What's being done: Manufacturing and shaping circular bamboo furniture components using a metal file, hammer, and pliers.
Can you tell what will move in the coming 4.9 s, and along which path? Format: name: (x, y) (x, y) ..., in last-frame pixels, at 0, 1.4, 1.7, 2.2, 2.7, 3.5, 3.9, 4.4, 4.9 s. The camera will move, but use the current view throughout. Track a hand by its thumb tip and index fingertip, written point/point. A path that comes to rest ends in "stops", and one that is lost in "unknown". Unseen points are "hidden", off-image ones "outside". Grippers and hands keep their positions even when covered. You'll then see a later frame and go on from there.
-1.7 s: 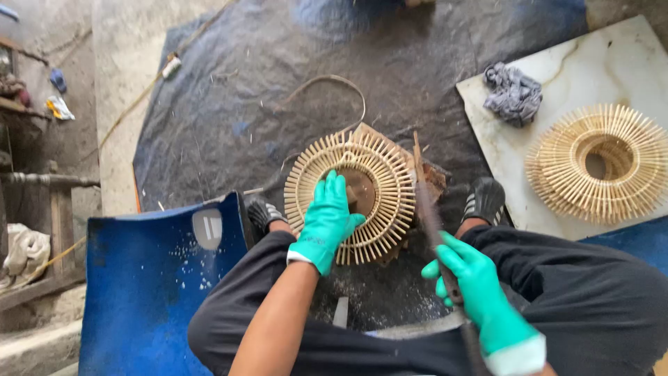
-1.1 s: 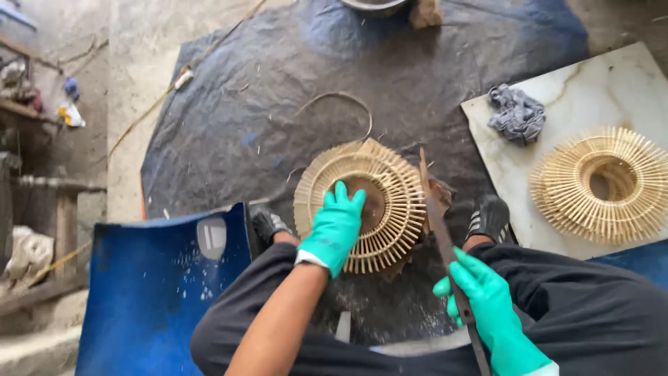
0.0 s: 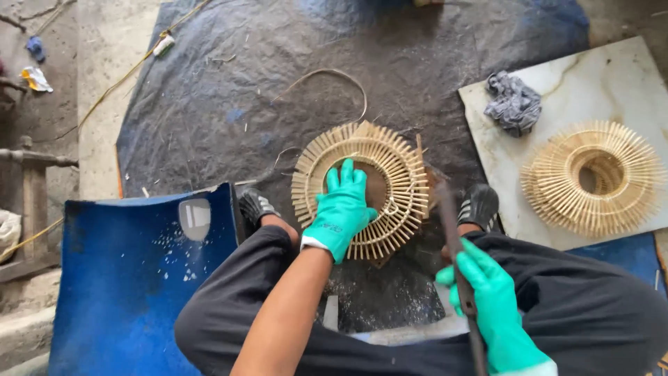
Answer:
round spoked bamboo ring: (360, 191) (360, 197) (361, 200) (358, 200) (354, 199) (357, 208) (358, 207) (357, 203) (358, 198)
long flat metal file: (461, 280) (451, 298) (457, 286) (470, 284) (534, 287) (516, 294) (521, 293) (521, 295) (504, 281)
brown wooden disc with square hub: (361, 188) (362, 194) (363, 196) (358, 196) (352, 195) (355, 204) (358, 202) (357, 199) (357, 195)
left hand: (375, 217)/(361, 172) (374, 223)/(367, 182) (370, 226)/(369, 183) (351, 225)/(373, 190) (370, 219)/(351, 177) (353, 221)/(366, 190) (363, 235)/(358, 184) (365, 232)/(361, 181) (363, 229)/(366, 181)
right hand: (462, 257)/(453, 245) (447, 276)/(439, 262) (454, 262)/(448, 249) (462, 258)/(450, 245) (449, 259)/(441, 235) (439, 262)/(428, 243) (441, 265)/(429, 246) (438, 267)/(429, 244) (467, 263)/(441, 246)

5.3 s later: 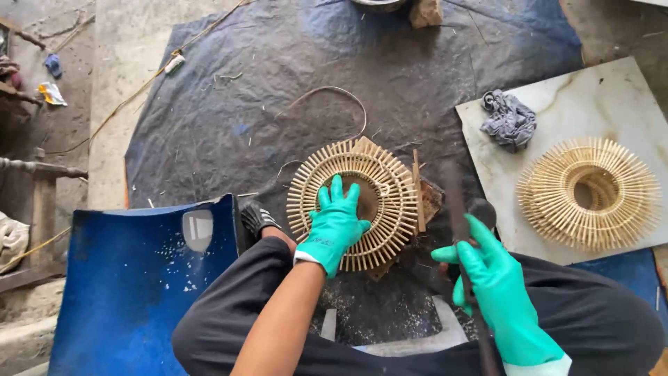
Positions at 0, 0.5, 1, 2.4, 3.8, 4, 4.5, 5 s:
long flat metal file: (470, 274) (444, 282) (443, 280) (451, 276) (538, 292) (490, 292) (503, 291) (503, 288)
left hand: (369, 227)/(355, 185) (367, 228)/(358, 184) (366, 227)/(356, 184) (367, 231)/(357, 181) (365, 229)/(341, 186) (362, 237)/(345, 190) (354, 241)/(349, 194) (339, 237)/(355, 198)
right hand: (460, 241)/(463, 219) (439, 250)/(430, 239) (431, 248)/(426, 230) (447, 251)/(445, 237) (449, 259)/(432, 240) (424, 265)/(413, 246) (425, 264)/(414, 249) (423, 257)/(417, 244)

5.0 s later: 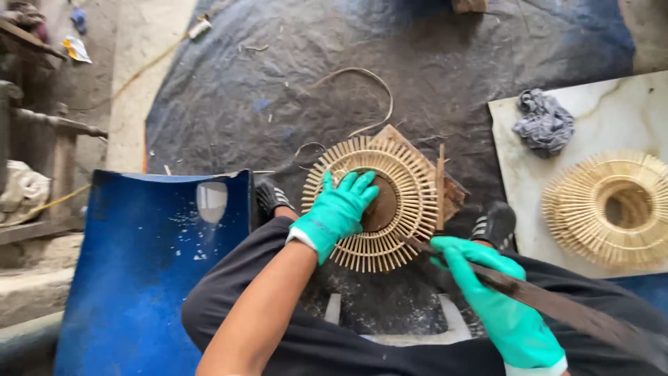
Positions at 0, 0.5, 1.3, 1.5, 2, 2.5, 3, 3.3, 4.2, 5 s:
round spoked bamboo ring: (369, 204) (371, 191) (371, 193) (371, 189) (380, 194) (378, 195) (376, 192) (377, 195) (380, 206) (381, 196)
long flat metal file: (530, 296) (544, 273) (553, 286) (536, 287) (577, 282) (480, 291) (465, 275) (461, 277) (480, 296) (471, 295)
brown wooden disc with square hub: (371, 202) (373, 187) (373, 191) (373, 185) (382, 191) (379, 192) (377, 189) (377, 192) (381, 203) (380, 195)
left hand: (356, 225)/(377, 187) (372, 222)/(382, 188) (370, 222)/(371, 177) (383, 214)/(376, 172) (387, 221)/(378, 170) (390, 219)/(379, 174) (390, 215)/(378, 171) (389, 218)/(386, 178) (370, 227)/(394, 205) (387, 222)/(392, 182)
right hand: (446, 254)/(441, 240) (453, 253)/(447, 233) (455, 251)/(450, 231) (449, 252)/(445, 229) (472, 251)/(464, 243) (475, 247)/(481, 228) (470, 252)/(473, 232) (464, 259)/(465, 243) (462, 256)/(459, 238) (475, 253)/(474, 236)

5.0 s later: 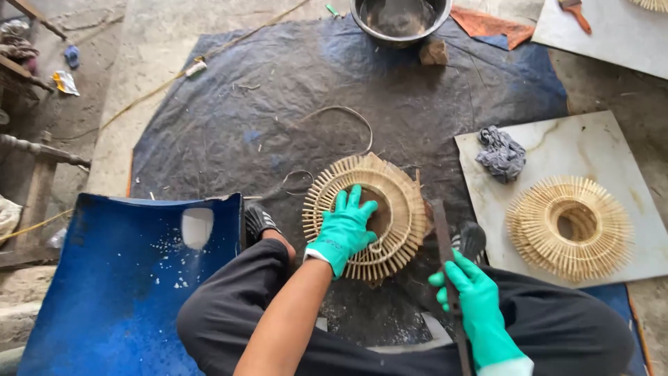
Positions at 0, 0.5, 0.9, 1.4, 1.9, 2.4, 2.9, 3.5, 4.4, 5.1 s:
round spoked bamboo ring: (365, 217) (363, 218) (364, 213) (364, 226) (357, 230) (357, 218) (352, 215) (353, 215) (305, 220) (354, 229)
long flat metal file: (451, 285) (446, 286) (485, 264) (415, 236) stops
brown wooden disc with square hub: (365, 214) (362, 215) (353, 214) (353, 214) (353, 214) (353, 214) (347, 213) (350, 217) (348, 226) (348, 226)
left hand: (372, 241)/(375, 204) (371, 240)/(370, 205) (321, 219)/(315, 207) (318, 219)/(318, 209) (335, 225)/(323, 208) (330, 217)/(323, 194) (318, 205)/(316, 193) (323, 209)/(314, 193) (278, 247)/(265, 222) (305, 241)/(303, 230)
right hand: (451, 267)/(449, 253) (442, 264)/(440, 250) (474, 239)/(474, 221) (426, 204)/(419, 204) (346, 199)/(368, 199) (350, 186)/(372, 187) (435, 162)/(445, 162) (419, 189)/(423, 181) (396, 197)/(400, 181) (388, 204)/(392, 209)

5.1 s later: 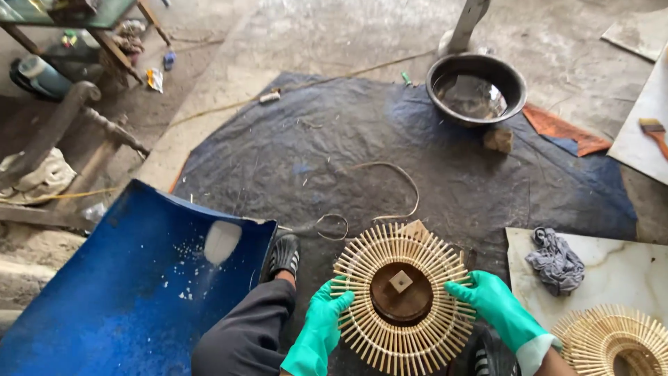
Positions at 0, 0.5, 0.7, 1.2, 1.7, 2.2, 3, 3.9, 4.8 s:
brown wooden disc with square hub: (401, 290) (401, 290) (401, 290) (401, 290) (400, 290) (394, 304) (406, 295) (391, 293) (392, 306)
left hand: (351, 292)/(350, 280) (353, 285)/(351, 272) (352, 284)/(341, 270) (359, 290)/(326, 261) (410, 327)/(420, 267) (398, 316)/(393, 292) (291, 232)/(350, 238) (333, 275)/(330, 268) (410, 275)/(399, 238)
right hand: (447, 284)/(448, 290) (448, 274)/(452, 278) (442, 275)/(451, 279) (445, 282)/(460, 286) (472, 277)/(486, 279) (493, 286)/(499, 281) (482, 265)/(472, 267) (458, 249)/(454, 251) (413, 261)/(425, 270)

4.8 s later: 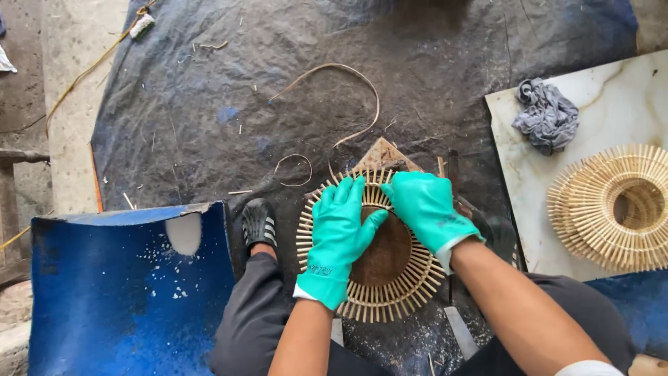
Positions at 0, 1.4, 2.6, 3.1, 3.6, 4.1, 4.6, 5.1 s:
round spoked bamboo ring: (376, 245) (387, 247) (394, 238) (383, 241) (392, 239) (385, 229) (377, 231) (384, 227)
brown wooden disc with square hub: (376, 247) (387, 250) (391, 241) (376, 243) (388, 242) (376, 230) (371, 232) (385, 233)
left hand: (383, 215)/(357, 176) (382, 230)/(353, 183) (338, 224)/(323, 197) (354, 231)/(324, 189) (371, 241)/(342, 190) (339, 211)/(322, 185) (357, 223)/(328, 182) (373, 236)/(337, 181)
right hand: (384, 189)/(401, 192) (389, 188)/(411, 191) (414, 159)/(437, 166) (416, 174)/(438, 181) (404, 174)/(424, 175) (476, 125)/(481, 142) (432, 168)/(450, 176) (390, 175)/(411, 178)

